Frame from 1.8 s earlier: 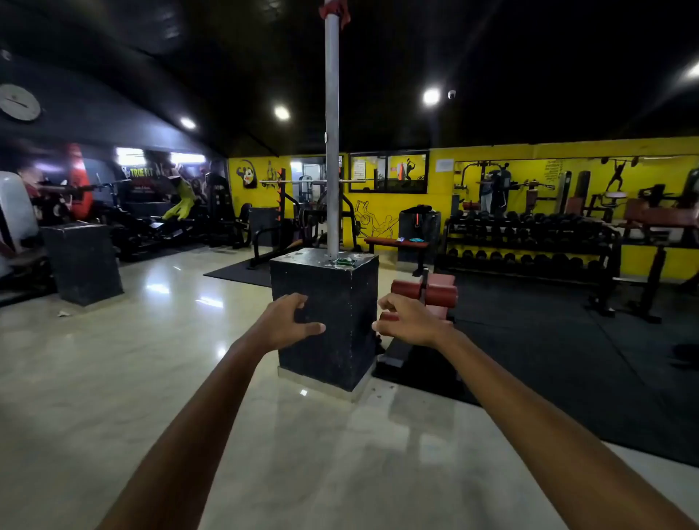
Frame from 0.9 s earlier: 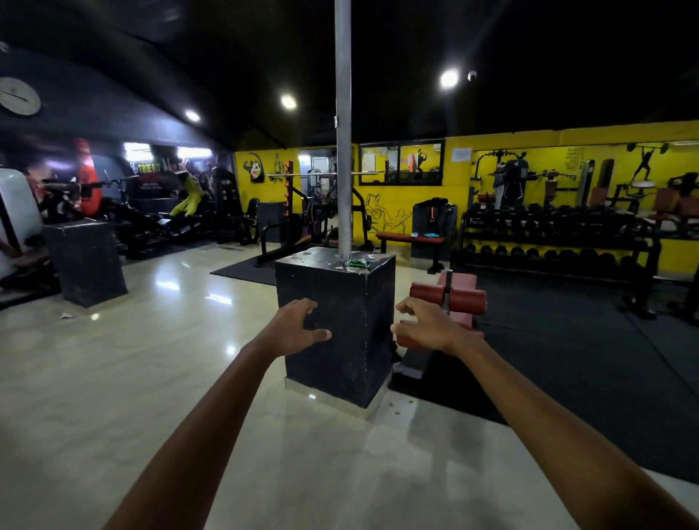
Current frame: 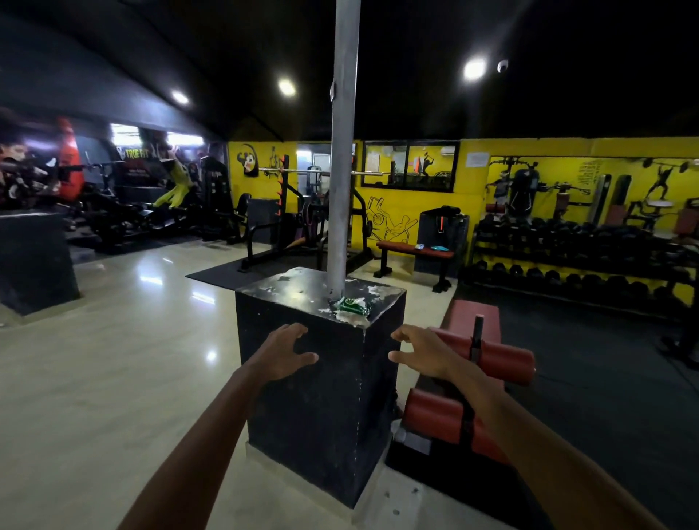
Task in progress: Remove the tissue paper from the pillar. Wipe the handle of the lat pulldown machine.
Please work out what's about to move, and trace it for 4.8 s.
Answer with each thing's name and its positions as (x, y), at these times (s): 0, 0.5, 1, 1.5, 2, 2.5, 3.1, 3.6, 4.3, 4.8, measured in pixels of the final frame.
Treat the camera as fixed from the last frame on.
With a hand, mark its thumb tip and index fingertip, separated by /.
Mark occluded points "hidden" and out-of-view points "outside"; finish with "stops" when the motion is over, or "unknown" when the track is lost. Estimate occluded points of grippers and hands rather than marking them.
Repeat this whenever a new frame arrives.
white tissue wipe: hidden hidden hidden hidden (359, 300) (360, 299) (364, 289) (361, 282) (251, 295) (32, 383)
green wet wipes packet: (353, 306) (353, 306) (353, 306) (363, 304) (358, 302) (357, 296) (358, 292) (354, 287) (353, 287) hidden
left hand: (316, 356)/(305, 328) (333, 306)/(328, 294) (347, 303)/(345, 296) (362, 302)/(360, 299) (350, 295)/(346, 299) (352, 292)/(347, 297) (352, 292)/(348, 296) (342, 300)/(339, 299) (198, 320)/(183, 319) outside
right hand: (390, 355)/(394, 337) (374, 306)/(377, 297) (369, 300)/(371, 296) (369, 302)/(370, 298) (361, 299)/(363, 298) (365, 292)/(366, 294) (371, 282)/(374, 281) (367, 277)/(367, 275) (248, 289)/(251, 286) (34, 363)/(42, 358)

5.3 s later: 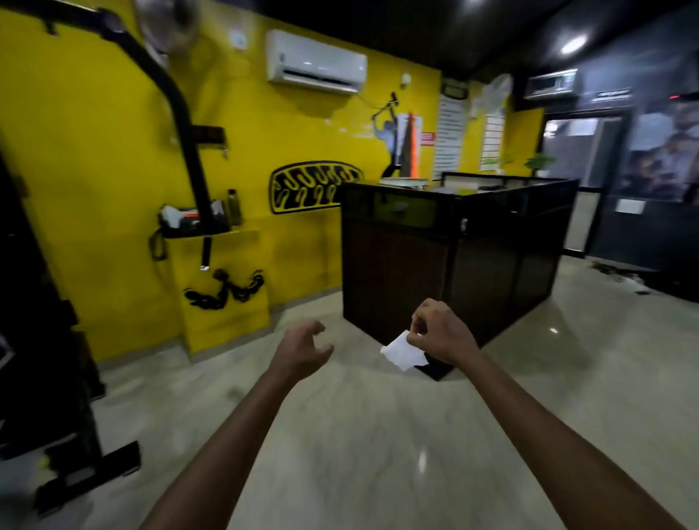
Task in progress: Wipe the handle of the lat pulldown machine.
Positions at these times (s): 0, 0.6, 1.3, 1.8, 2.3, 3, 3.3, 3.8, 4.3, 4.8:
white tissue wipe: (403, 352) (254, 281) (161, 253) (154, 242) (158, 238) (144, 237) (145, 232) stops
left hand: (327, 342)/(317, 327) (195, 290)/(183, 286) (109, 259)/(102, 257) (115, 245)/(111, 242) (132, 237)/(131, 235) (134, 234)/(138, 233) (136, 230)/(140, 225) (142, 232)/(141, 228) (139, 224)/(138, 225) (136, 220)/(136, 220)
right hand: (404, 331)/(410, 332) (252, 267)/(258, 266) (164, 245)/(168, 243) (158, 232)/(161, 232) (162, 230)/(166, 230) (148, 229)/(151, 228) (150, 225)/(152, 224) (150, 223)/(155, 225) (147, 226)/(151, 226) (150, 224)/(149, 220)

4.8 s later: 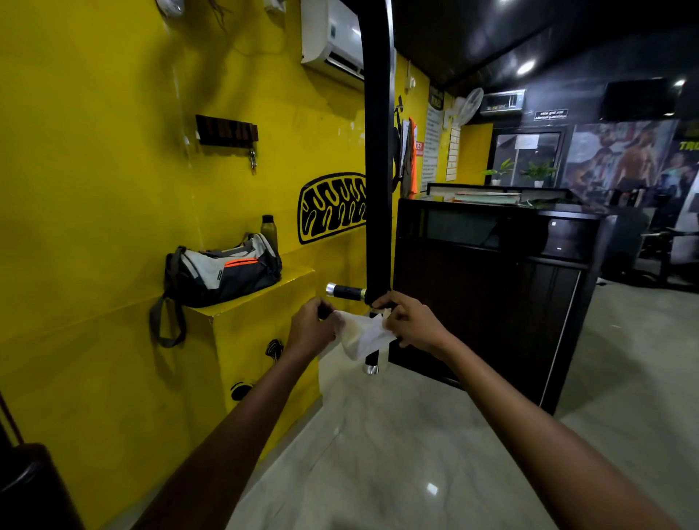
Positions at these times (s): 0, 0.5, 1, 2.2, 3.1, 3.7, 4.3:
white tissue wipe: (363, 334) (371, 343) (368, 343) (359, 344) (354, 340) (356, 324) (360, 355)
left hand: (336, 313)/(335, 312) (377, 336)/(360, 318) (347, 333)/(348, 328) (327, 352)/(330, 325) (355, 307)/(354, 327) (352, 310)/(354, 297) (364, 327)/(361, 320)
right hand: (389, 320)/(376, 310) (379, 328)/(373, 321) (389, 326)/(385, 311) (400, 327)/(399, 317) (362, 303)/(364, 309) (364, 314)/(373, 306) (369, 341)/(362, 325)

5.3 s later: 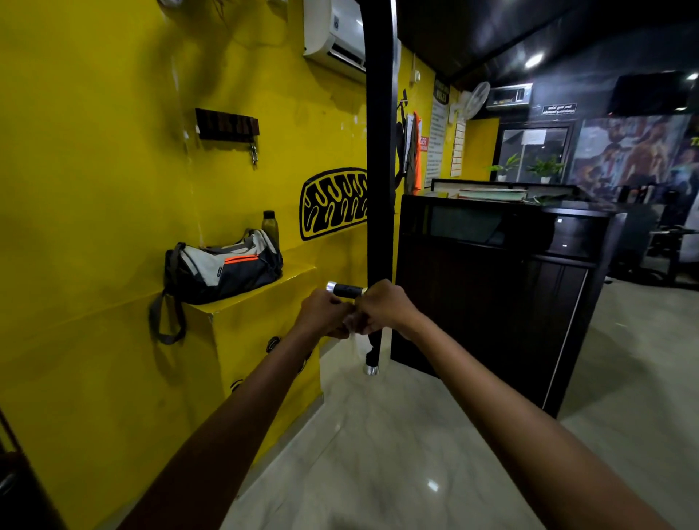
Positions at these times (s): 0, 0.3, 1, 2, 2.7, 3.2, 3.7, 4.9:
white tissue wipe: (359, 339) (355, 327) (364, 333) (354, 304) (356, 291) (364, 285) (367, 282) (371, 309)
left hand: (351, 309)/(349, 320) (346, 314)/(348, 313) (360, 316)/(360, 306) (343, 299)/(347, 304) (356, 275)/(359, 277) (364, 291)/(361, 285) (356, 284)/(360, 279) (371, 263)/(377, 227)
right hand: (359, 305)/(358, 312) (365, 311)/(367, 297) (365, 317)/(359, 314) (344, 314)/(351, 293) (356, 286)/(363, 273) (369, 281)/(369, 277) (371, 275)/(370, 275) (374, 320)/(370, 310)

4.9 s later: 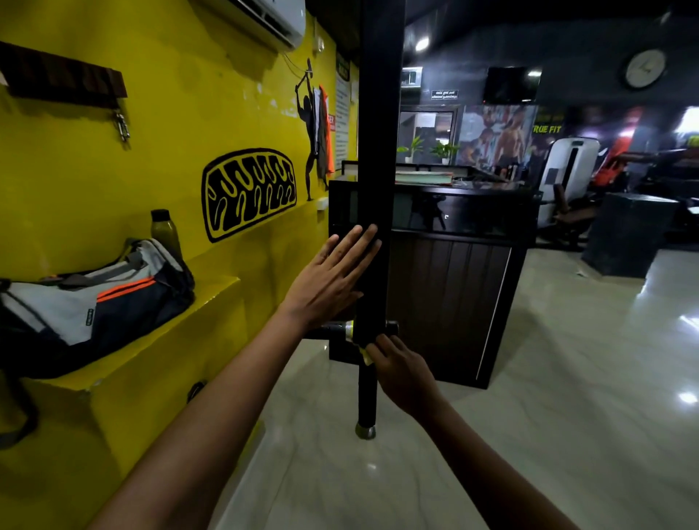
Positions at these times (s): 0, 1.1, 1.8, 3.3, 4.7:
white tissue wipe: (367, 355) (357, 361) (361, 383) (364, 357) (380, 365)
left hand: (363, 291)/(372, 239) (325, 337)/(324, 313) stops
right hand: (373, 370)/(367, 357) (365, 361)/(365, 367) (367, 394)/(367, 388) (369, 366)/(369, 357) (381, 373)/(379, 362)

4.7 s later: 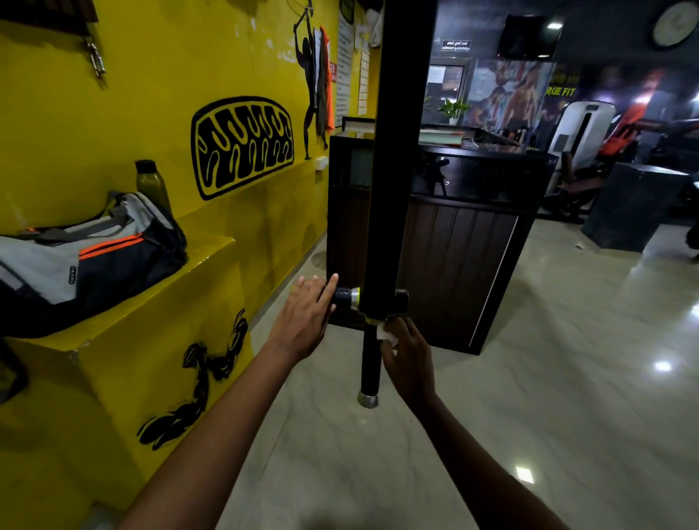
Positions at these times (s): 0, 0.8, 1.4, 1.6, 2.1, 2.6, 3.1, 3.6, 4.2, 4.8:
white tissue wipe: (386, 334) (383, 379) (391, 334) (388, 343) (384, 366) (386, 381) (355, 331) (354, 335) (353, 340) hidden
left hand: (332, 304)/(331, 276) (326, 305)/(342, 277) (324, 310)/(340, 278) (324, 311)/(341, 278) stops
right hand: (387, 342)/(386, 331) (385, 376)/(387, 388) (386, 336)/(387, 321) (383, 348)/(384, 340) (384, 374)/(386, 377) (385, 385)/(385, 384) (365, 341)/(364, 334) (361, 376)/(362, 373) (361, 349)/(362, 347) (363, 388)/(365, 384)

